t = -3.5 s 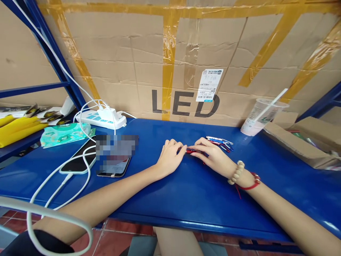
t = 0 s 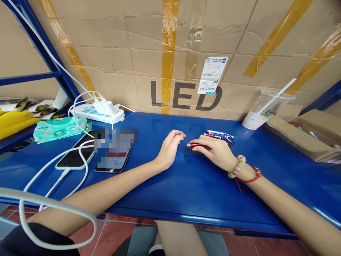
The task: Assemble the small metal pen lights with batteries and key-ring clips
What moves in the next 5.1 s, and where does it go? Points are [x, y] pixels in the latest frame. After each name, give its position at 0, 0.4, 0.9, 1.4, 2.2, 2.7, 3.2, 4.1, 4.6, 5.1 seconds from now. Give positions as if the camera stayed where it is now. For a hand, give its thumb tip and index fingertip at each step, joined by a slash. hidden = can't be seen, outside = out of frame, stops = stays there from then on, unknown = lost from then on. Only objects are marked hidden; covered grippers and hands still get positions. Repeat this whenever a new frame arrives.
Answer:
red metal pen light: [197, 145] [197, 145] [196, 145] [198, 146] [182, 136] [169, 128] [165, 127] stops
red metal pen light: [215, 137] [215, 137] [215, 137] [215, 137] [215, 137] [215, 137] [215, 137] [211, 139] [199, 146] [198, 145]
left hand: [180, 135]/[186, 138] [180, 135]/[186, 138] [180, 136]/[186, 138] [188, 143]/[188, 140] [179, 143]/[178, 141] [178, 143]/[167, 133] [178, 143]/[171, 133] [180, 143]/[174, 130] [184, 144]/[188, 141] [186, 142]/[186, 146]
right hand: [193, 147]/[188, 145] [192, 148]/[187, 145] [192, 148]/[187, 146] [192, 150]/[185, 139] [199, 143]/[192, 139] [204, 141]/[204, 134] [204, 141]/[205, 135] [214, 140]/[208, 134] [194, 147]/[190, 144] [191, 149]/[188, 146]

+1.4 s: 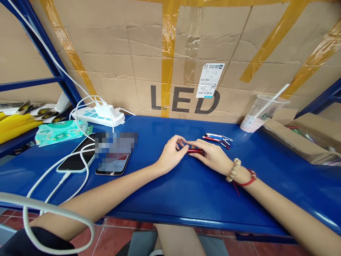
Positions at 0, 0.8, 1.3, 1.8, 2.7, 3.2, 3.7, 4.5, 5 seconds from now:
red metal pen light: [195, 151] [181, 140] [169, 132] [165, 131] stops
red metal pen light: [214, 140] [214, 140] [214, 140] [214, 140] [209, 142] [197, 150] [195, 149] [197, 145] [197, 145]
left hand: [187, 146]/[187, 143] [178, 146]/[177, 144] [177, 146]/[167, 136] [177, 146]/[171, 136] [179, 146]/[174, 134] [183, 147]/[187, 144] [185, 145]/[185, 149] [188, 143]/[190, 144] [187, 142]/[190, 142]
right hand: [191, 153]/[184, 142] [198, 146]/[191, 142] [203, 144]/[203, 137] [203, 144]/[204, 138] [212, 143]/[206, 137] [193, 150]/[189, 147] [190, 152]/[188, 149] [192, 147]/[189, 145] [191, 149]/[190, 148]

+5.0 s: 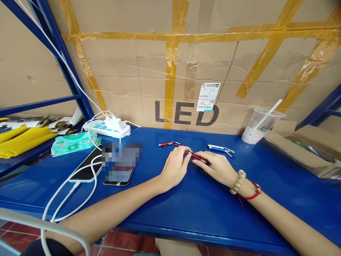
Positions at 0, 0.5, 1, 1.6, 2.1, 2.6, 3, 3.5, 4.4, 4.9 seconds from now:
red metal pen light: [198, 157] [198, 158] [197, 156] [199, 156] [199, 157] [199, 157] [198, 159] [196, 158] [174, 149] [172, 147]
left hand: [190, 154]/[192, 154] [190, 154]/[193, 154] [191, 155]/[192, 154] [185, 149]/[188, 150] [182, 147]/[185, 149] [183, 149]/[187, 151] [183, 150]/[187, 151] [186, 153]/[189, 152] [171, 149]/[170, 147] [168, 144]/[170, 144]
right hand: [194, 160]/[193, 159] [194, 161]/[192, 159] [196, 158]/[190, 153] [196, 158]/[193, 156] [195, 159]/[192, 158] [194, 160]/[192, 159] [193, 161]/[190, 158] [194, 162]/[189, 155] [202, 155]/[198, 156] [203, 153]/[198, 154]

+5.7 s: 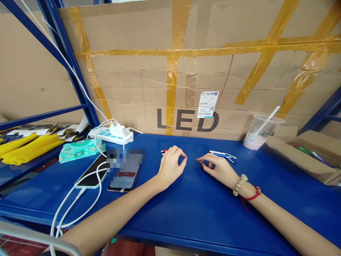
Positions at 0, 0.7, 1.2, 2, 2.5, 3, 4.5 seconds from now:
blue metal pen light: [221, 156] [221, 156] [221, 156] [218, 156] [217, 156] [201, 161] [194, 164]
left hand: [184, 157]/[185, 159] [187, 162]/[188, 163] [185, 161]/[187, 160] [184, 160]/[187, 159] [182, 159]/[185, 158] [182, 158]/[184, 157] [189, 158]/[188, 169]
right hand: [204, 164]/[196, 162] [204, 162]/[197, 159] [205, 161]/[199, 158] [211, 156]/[206, 152] [217, 156]/[218, 153] [203, 162]/[203, 161] [192, 166]/[195, 170]

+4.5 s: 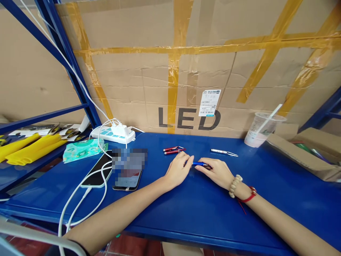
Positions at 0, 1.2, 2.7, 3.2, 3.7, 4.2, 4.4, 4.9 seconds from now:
blue metal pen light: [199, 164] [200, 165] [203, 165] [201, 162] [201, 164] [199, 162] [201, 160] [223, 143]
left hand: [192, 157]/[190, 168] [177, 145]/[183, 155] [181, 149]/[186, 157] [182, 149]/[186, 157] [181, 150]/[184, 157] [192, 159]/[192, 162] [191, 158]/[192, 163] [189, 158]/[191, 165]
right hand: [195, 165]/[198, 168] [194, 168]/[195, 168] [195, 166]/[194, 164] [196, 164]/[194, 161] [196, 165]/[194, 165] [198, 164]/[192, 161] [200, 161]/[195, 158] [221, 146]/[218, 139]

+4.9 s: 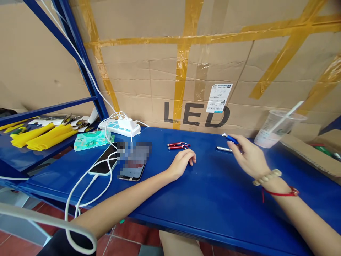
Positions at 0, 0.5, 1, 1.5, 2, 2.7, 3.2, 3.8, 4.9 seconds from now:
blue metal pen light: [231, 139] [221, 147] [208, 159] [210, 159] [210, 161] [210, 161] [204, 163] [200, 161] [199, 159]
left hand: [193, 153]/[194, 160] [193, 153]/[194, 161] [193, 155]/[194, 159] [193, 152]/[192, 152] [191, 150]/[193, 151] [189, 150]/[192, 152] [183, 147]/[183, 145] [187, 149]/[188, 148] [187, 150]/[189, 151]
right hand: [228, 143]/[225, 136] [217, 150]/[214, 143] [205, 161]/[201, 157] [206, 161]/[202, 158] [206, 162]/[201, 160] [206, 164]/[202, 161] [205, 164]/[196, 160] [204, 163]/[199, 157] [200, 162]/[196, 159]

